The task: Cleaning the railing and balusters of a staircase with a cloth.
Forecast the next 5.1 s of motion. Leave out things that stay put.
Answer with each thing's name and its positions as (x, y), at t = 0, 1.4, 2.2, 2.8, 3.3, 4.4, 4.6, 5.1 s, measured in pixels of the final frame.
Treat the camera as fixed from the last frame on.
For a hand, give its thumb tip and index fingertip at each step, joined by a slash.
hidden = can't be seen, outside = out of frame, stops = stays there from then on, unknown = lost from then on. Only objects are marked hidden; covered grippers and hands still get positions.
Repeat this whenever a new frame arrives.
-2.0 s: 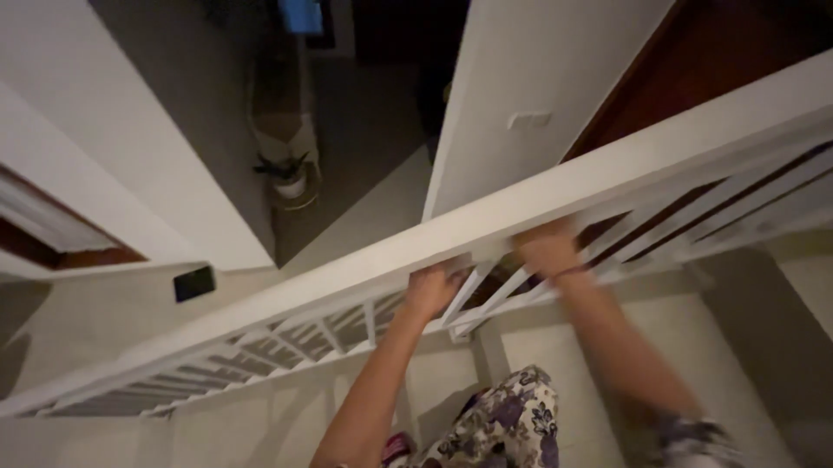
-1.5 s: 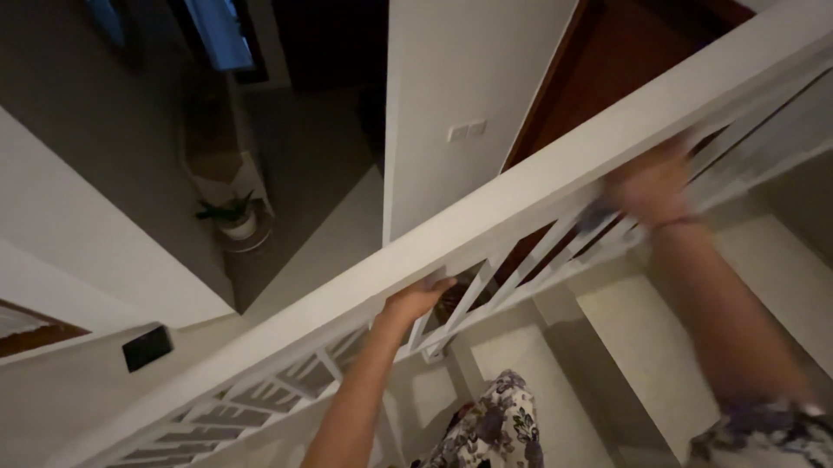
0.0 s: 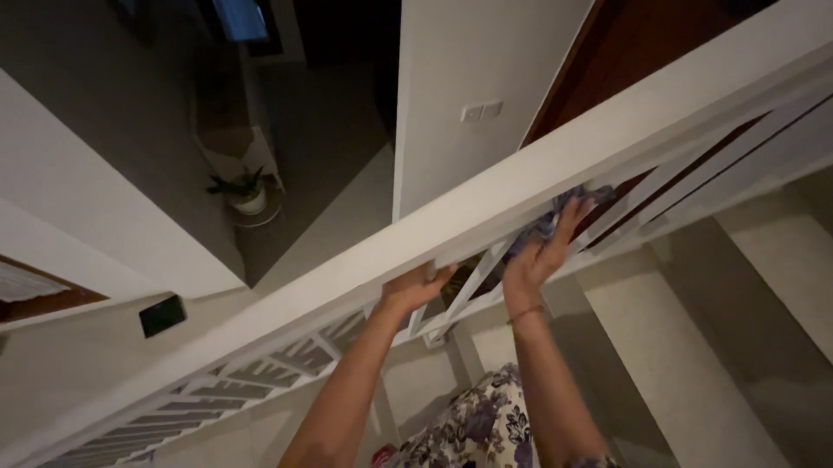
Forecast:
blue cloth: (553, 217) (433, 327) (440, 333) (446, 346) (438, 353) (445, 342) (440, 355) (448, 354)
left hand: (455, 271)/(434, 245) (417, 329)/(405, 306) (410, 312)/(404, 316) (445, 371)/(426, 326) (426, 328)/(431, 337) (382, 311)/(396, 309) (384, 319)/(381, 302) (421, 373)/(403, 344)
right hand: (542, 227)/(571, 195) (451, 318)/(432, 303) (469, 328)/(463, 317) (497, 324)/(493, 318) (502, 323)/(506, 323) (515, 327)/(494, 326) (476, 369)/(491, 319) (480, 353)/(479, 343)

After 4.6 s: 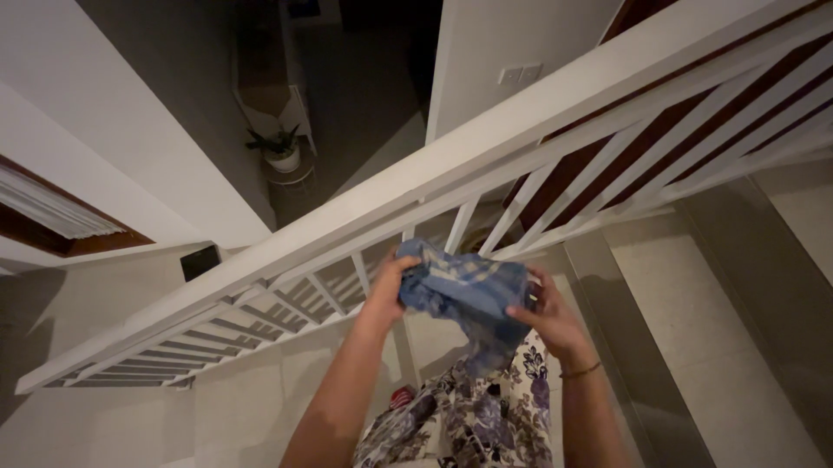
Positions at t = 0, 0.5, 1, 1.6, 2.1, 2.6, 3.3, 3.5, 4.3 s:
blue cloth: (471, 296) (479, 295) (479, 309) (455, 305) (491, 312) (506, 286) (538, 197) (513, 218) (512, 218)
left hand: (419, 258)/(416, 245) (453, 311)/(435, 286) (444, 315)/(423, 306) (430, 282)/(451, 280) (482, 294)/(505, 286) (483, 290)/(483, 253) (467, 221)/(450, 204) (468, 222)/(454, 205) (479, 208)/(466, 188)
right hand: (507, 309)/(523, 267) (511, 296)/(511, 287) (516, 282)/(517, 284) (466, 328)/(472, 329) (520, 290)/(485, 288) (538, 277)/(516, 267) (521, 197)/(522, 200) (509, 217)/(511, 218) (514, 216)/(516, 215)

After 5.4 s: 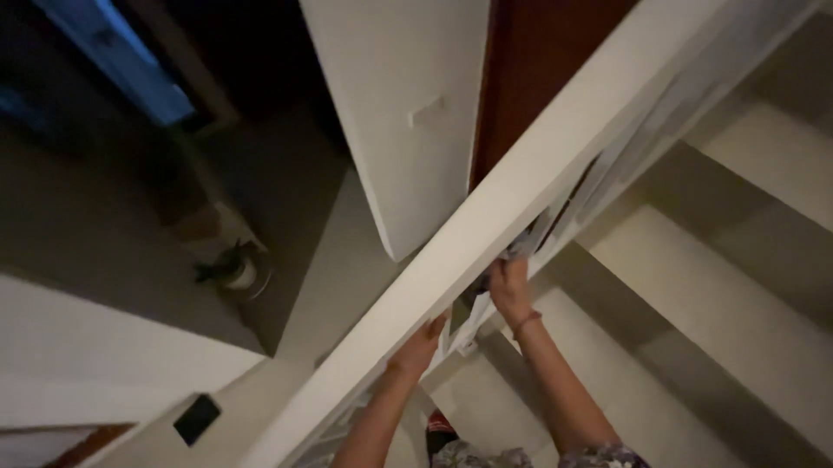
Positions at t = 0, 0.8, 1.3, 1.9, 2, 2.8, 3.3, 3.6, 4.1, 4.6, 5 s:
blue cloth: (512, 252) (485, 281) (513, 261) (495, 289) (516, 261) (496, 307) (519, 269) (500, 313) (547, 235) (541, 253) (536, 265)
left hand: (445, 315)/(433, 295) (431, 317)/(408, 273) (445, 316)/(421, 281) (477, 293)/(441, 260) (482, 296)/(447, 259) (492, 292)/(451, 258) (495, 288)/(453, 244) (498, 294)/(460, 243) (498, 286)/(458, 243) (523, 309)/(525, 298) (501, 285)/(518, 261)
right hand: (495, 260)/(493, 255) (487, 272)/(487, 258) (508, 255)/(506, 249) (501, 281)/(503, 280) (520, 253)/(522, 254) (503, 293)/(508, 290) (513, 274)/(522, 262) (497, 323)/(500, 321) (558, 220)/(559, 208) (506, 274)/(512, 268) (491, 284)/(500, 268)

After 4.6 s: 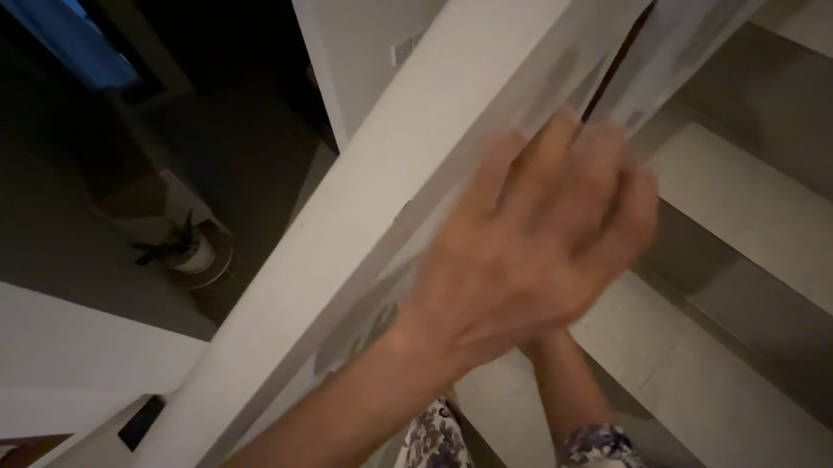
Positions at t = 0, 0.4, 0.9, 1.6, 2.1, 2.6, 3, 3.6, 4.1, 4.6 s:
blue cloth: (561, 181) (553, 202) (545, 224) (553, 188) (494, 270) (509, 284) (520, 256) (508, 257) (485, 279) (483, 292)
left hand: (585, 190)/(599, 154) (522, 199)/(551, 150) (562, 166)/(579, 85) (557, 145)/(556, 73) (592, 103)/(564, 25) (595, 103)/(567, 28) (599, 103)/(575, 25) (588, 103)/(569, 32) (558, 143)/(591, 50) (574, 126)/(573, 42)
right hand: (512, 223)/(518, 216) (493, 236)/(503, 218) (515, 216)/(518, 204) (519, 197)/(513, 191) (489, 266)/(496, 263) (517, 290)/(514, 276) (508, 265)/(507, 249) (494, 285)/(502, 262) (490, 287)/(484, 261) (492, 295)/(480, 269)

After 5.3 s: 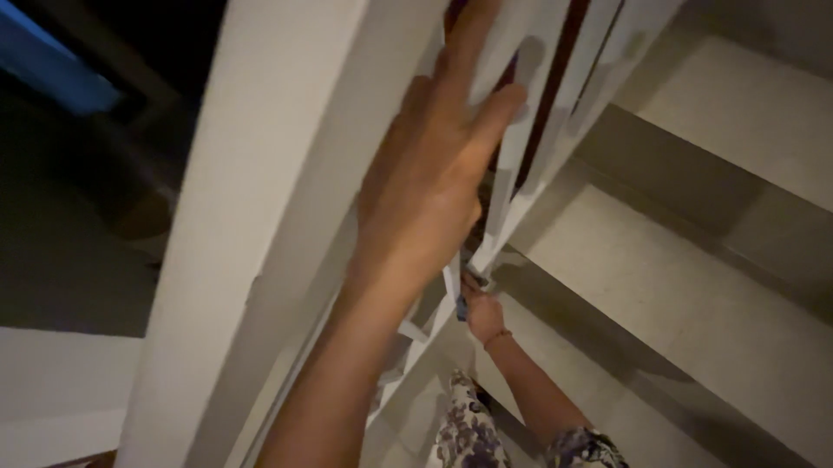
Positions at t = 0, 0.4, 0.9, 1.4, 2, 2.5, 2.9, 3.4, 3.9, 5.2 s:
blue cloth: (469, 294) (502, 242) (502, 266) (505, 311) (514, 224) (506, 240) (486, 267) (496, 259) (511, 257) (502, 264)
left hand: (462, 139)/(503, 91) (491, 133)/(536, 52) (492, 142)/(559, 77) (537, 112)/(558, 35) (484, 274)/(476, 249) (488, 259)/(473, 242) (488, 253)/(474, 246) (488, 252)/(473, 250) (490, 254)/(477, 250) (497, 254)/(475, 252)
right hand: (471, 300)/(457, 281) (518, 241)/(530, 211) (524, 263)/(525, 247) (520, 303)/(515, 293) (514, 229)/(517, 217) (497, 243)/(507, 229) (495, 257)/(486, 257) (500, 255)/(500, 242) (512, 260)/(511, 250) (471, 267)/(471, 262)

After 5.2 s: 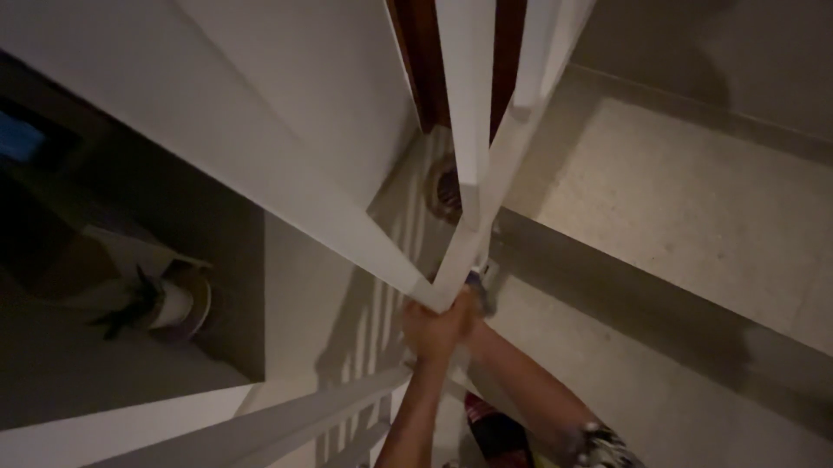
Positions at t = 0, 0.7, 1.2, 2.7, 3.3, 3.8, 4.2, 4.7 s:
blue cloth: (479, 289) (498, 302) (462, 289) (469, 286) (439, 310) (444, 317) (461, 316) (486, 278)
left hand: (464, 292)/(438, 291) (454, 297)/(436, 290) (446, 301)/(433, 299) (446, 306)/(431, 305) (436, 400)/(402, 364) outside outside (363, 451)/(287, 397)
right hand: (443, 300)/(442, 291) (508, 294)/(496, 287) (475, 276)/(468, 259) (466, 290)/(468, 269) (436, 339)/(425, 315) (452, 342)/(429, 311) (460, 346)/(434, 314) (498, 294)/(495, 257)

